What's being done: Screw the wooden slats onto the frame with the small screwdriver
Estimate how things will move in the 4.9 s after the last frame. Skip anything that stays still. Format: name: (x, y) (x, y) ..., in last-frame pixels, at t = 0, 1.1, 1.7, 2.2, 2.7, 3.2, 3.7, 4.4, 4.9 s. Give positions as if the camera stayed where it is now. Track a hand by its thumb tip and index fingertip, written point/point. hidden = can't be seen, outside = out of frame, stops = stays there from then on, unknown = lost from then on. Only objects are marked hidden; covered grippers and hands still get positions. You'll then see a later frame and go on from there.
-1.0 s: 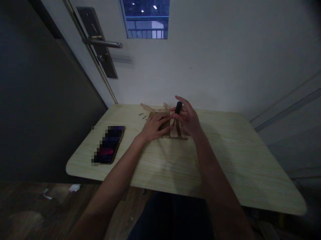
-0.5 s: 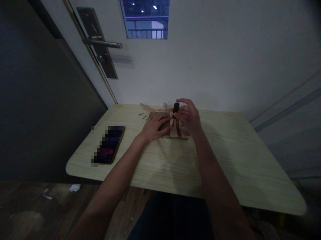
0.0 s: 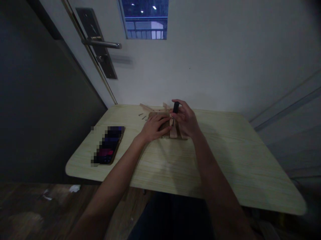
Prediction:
right hand: (171, 114)/(172, 102) (170, 114)/(174, 96) (176, 108)/(176, 97) (174, 109)/(173, 103) (170, 112)/(172, 103) (174, 111)/(171, 102) (173, 111)/(173, 103) (170, 112)/(172, 102) (174, 112)/(171, 102)

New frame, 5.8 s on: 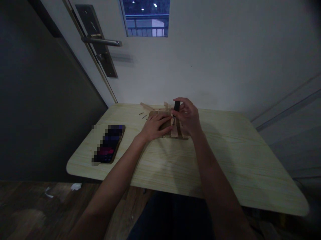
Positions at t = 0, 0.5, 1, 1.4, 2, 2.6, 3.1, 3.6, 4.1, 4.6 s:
right hand: (170, 111)/(173, 101) (179, 108)/(171, 102) (173, 110)/(177, 102) (174, 109)/(172, 101) (173, 110)/(177, 103) (176, 107)/(176, 103) (174, 109)/(177, 103) (179, 106)/(175, 102) stops

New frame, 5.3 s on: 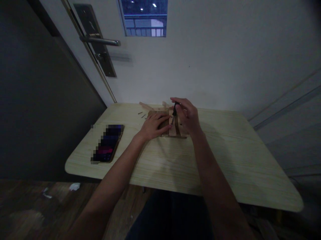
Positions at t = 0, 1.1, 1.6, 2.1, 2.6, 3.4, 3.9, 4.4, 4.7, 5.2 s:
right hand: (176, 105)/(170, 101) (169, 112)/(169, 104) (175, 105)/(168, 100) (172, 108)/(174, 102) (177, 106)/(170, 99) (173, 110)/(171, 99) (170, 111)/(172, 98) (172, 109)/(174, 101) stops

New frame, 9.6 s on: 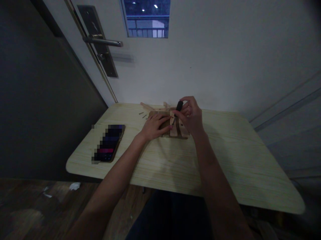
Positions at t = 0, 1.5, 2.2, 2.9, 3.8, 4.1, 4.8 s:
right hand: (172, 109)/(179, 100) (174, 110)/(172, 101) (176, 108)/(176, 103) (175, 110)/(173, 101) (173, 110)/(177, 101) (177, 110)/(177, 103) (174, 110)/(173, 102)

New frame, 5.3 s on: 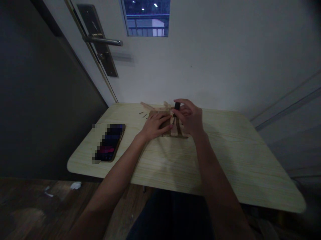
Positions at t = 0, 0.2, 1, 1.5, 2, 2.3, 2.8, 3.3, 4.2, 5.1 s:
right hand: (172, 110)/(174, 103) (172, 110)/(178, 104) (173, 108)/(174, 105) (176, 107)/(177, 100) (174, 111)/(177, 102) (175, 111)/(174, 102) (171, 109)/(175, 103) (178, 104)/(170, 101) stops

